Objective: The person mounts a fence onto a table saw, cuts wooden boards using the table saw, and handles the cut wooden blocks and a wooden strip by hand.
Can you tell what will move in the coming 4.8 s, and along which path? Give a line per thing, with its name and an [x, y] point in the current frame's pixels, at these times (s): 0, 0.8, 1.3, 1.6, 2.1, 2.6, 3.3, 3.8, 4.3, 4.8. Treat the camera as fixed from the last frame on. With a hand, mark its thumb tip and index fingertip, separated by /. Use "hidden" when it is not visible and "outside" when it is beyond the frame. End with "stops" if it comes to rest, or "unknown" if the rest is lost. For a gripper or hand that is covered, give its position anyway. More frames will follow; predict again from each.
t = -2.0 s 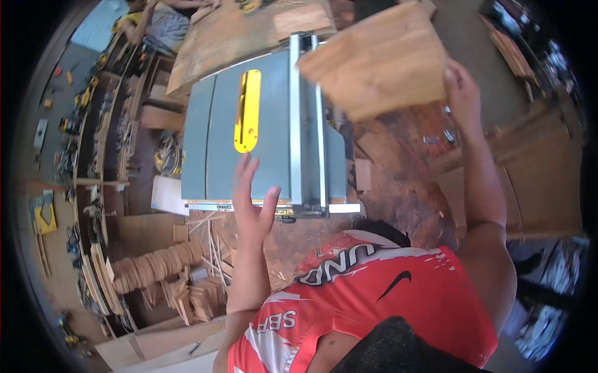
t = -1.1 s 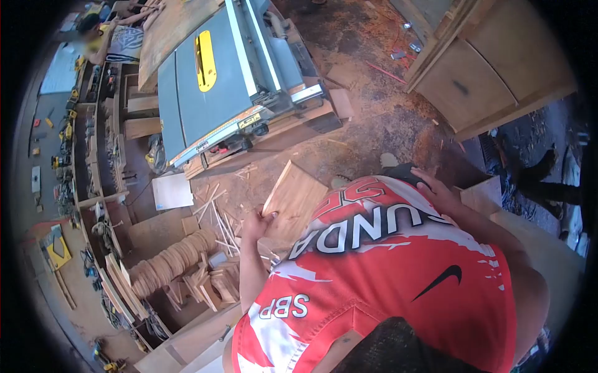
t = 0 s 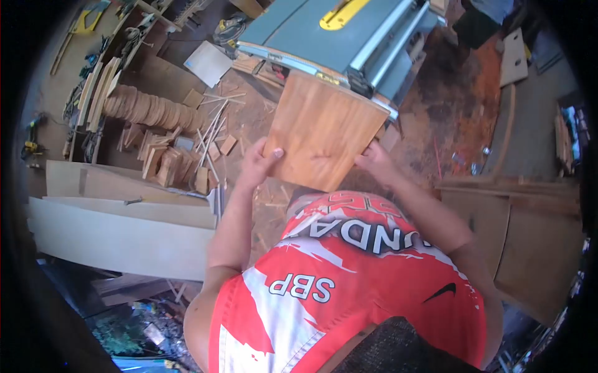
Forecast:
wooden board with a dark knot: [323, 132] [246, 35] [281, 15] [281, 17] [281, 17] [284, 18] [280, 17] [278, 18] [281, 19] [279, 12]
thin wooden offcut strip: [341, 6] [341, 6] [349, 2] outside outside hidden hidden hidden hidden hidden
left hand: [278, 147]/[280, 139] [223, 42]/[228, 45] [258, 13]/[260, 14] [236, 50]/[239, 48] [252, 5]/[255, 1] [291, 0]/outside outside outside [291, 0]/outside outside
right hand: [355, 153]/[354, 137] [301, 65]/[301, 69] outside outside outside [448, 67]/[456, 71] [429, 3]/[447, 3] [441, 3]/[449, 11] outside outside

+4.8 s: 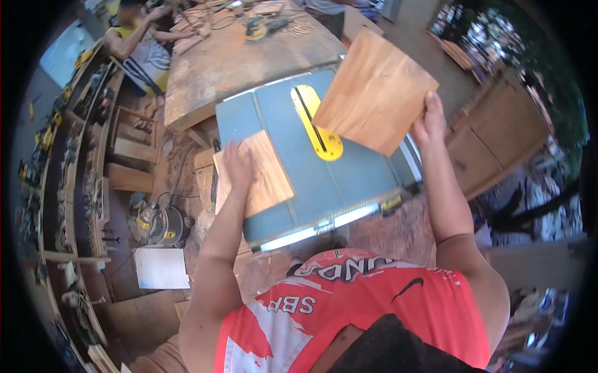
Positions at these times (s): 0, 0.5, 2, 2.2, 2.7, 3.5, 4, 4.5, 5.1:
plain reddish wooden board: [377, 91] [375, 211] [373, 192] [375, 190] [365, 172] [362, 163] [360, 162] [361, 165] [378, 161]
left hand: [255, 148]/[246, 136] [332, 238]/[339, 212] [356, 222]/[338, 200] [355, 228]/[344, 195] [351, 213]/[335, 177] unknown
right hand: [430, 87]/[426, 82] [435, 171]/[418, 159] [404, 200]/[400, 196] [403, 212]/[411, 199] [377, 204]/[367, 168] [372, 192]/[364, 156] [349, 165]/[347, 129] [349, 156]/[349, 126] [381, 150]/[381, 131]

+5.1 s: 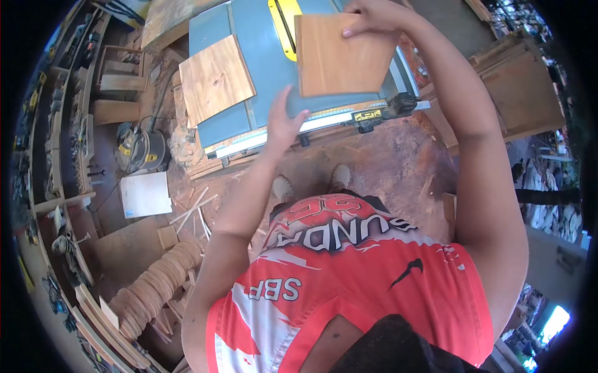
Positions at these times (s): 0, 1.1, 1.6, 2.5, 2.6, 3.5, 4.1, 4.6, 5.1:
plain reddish wooden board: [344, 54] [339, 71] [336, 72] [324, 118] [320, 114] [342, 84] [344, 80] [344, 80] [339, 65]
right hand: [347, 41]/[353, 25] [348, 107]/[343, 78] [334, 112]/[337, 75] [363, 114]/[344, 109] [357, 101]/[338, 97] [365, 105]/[348, 89] [366, 101]/[349, 85] [344, 120]/[350, 84] [343, 116]/[347, 82]

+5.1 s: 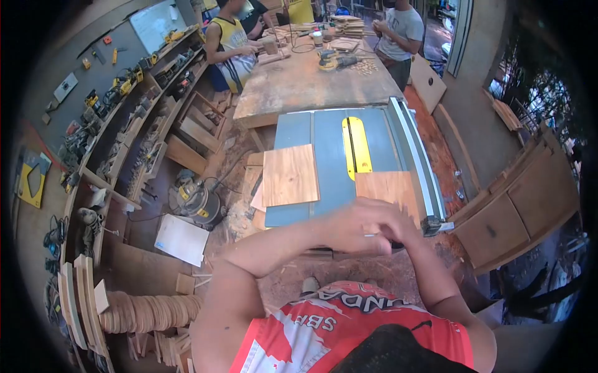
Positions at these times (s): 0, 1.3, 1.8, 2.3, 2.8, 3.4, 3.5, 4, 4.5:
right hand: [381, 231]/[390, 204] [380, 229]/[390, 200] [379, 228]/[384, 195] [385, 228]/[387, 199] [388, 223]/[388, 198] [389, 225]/[390, 200] [389, 225]/[390, 200] [390, 223]/[390, 200] [389, 214]/[392, 196]

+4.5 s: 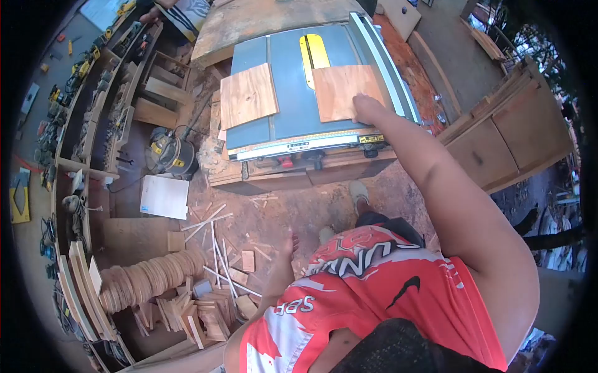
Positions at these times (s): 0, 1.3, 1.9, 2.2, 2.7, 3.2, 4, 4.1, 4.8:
plain reddish wooden board: [347, 92] [343, 76] [341, 67] [340, 63] [336, 55] [335, 47] [323, 18] [322, 17] outside
left hand: [289, 224]/[297, 228] [288, 194]/[297, 198] [271, 167]/[285, 169] [272, 163]/[287, 164] [272, 167]/[287, 162] [274, 167]/[283, 158] [312, 253]/[318, 260] [314, 262]/[321, 268] [258, 190]/[254, 188]
right hand: [356, 119]/[357, 101] [355, 98]/[358, 88] [353, 88]/[356, 79] [350, 83]/[352, 73] [347, 74]/[350, 65] [344, 63]/[345, 57] [332, 30]/[331, 22] [332, 28]/[331, 22] outside

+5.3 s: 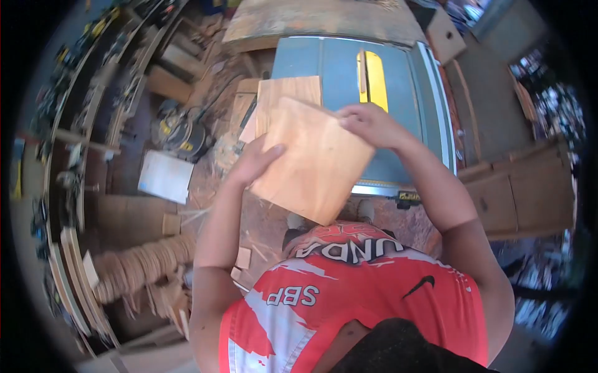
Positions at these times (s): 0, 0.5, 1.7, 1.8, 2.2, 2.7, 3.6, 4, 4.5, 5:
plain reddish wooden board: [312, 160] [274, 113] [281, 112] stops
silver table saw fence: [435, 112] [435, 112] [435, 112] [435, 112] [435, 112] [435, 112] [445, 136] [435, 129] [405, 117] [383, 123]
left hand: [284, 145]/[283, 133] [251, 106]/[250, 107] [221, 227]/[221, 225] [226, 223]/[225, 220] [243, 195]/[245, 191] [431, 180]/[421, 156] [447, 172]/[438, 141] [438, 175]/[437, 165] [410, 171]/[411, 159] [251, 193]/[248, 182]
right hand: [343, 121]/[339, 116] [390, 28]/[394, 27] [360, 40]/[354, 32] [369, 167]/[362, 163] [366, 283]/[368, 282] [440, 186]/[438, 178] [411, 206]/[403, 198] [406, 205]/[406, 201] [400, 206]/[409, 203] [332, 238]/[331, 235]

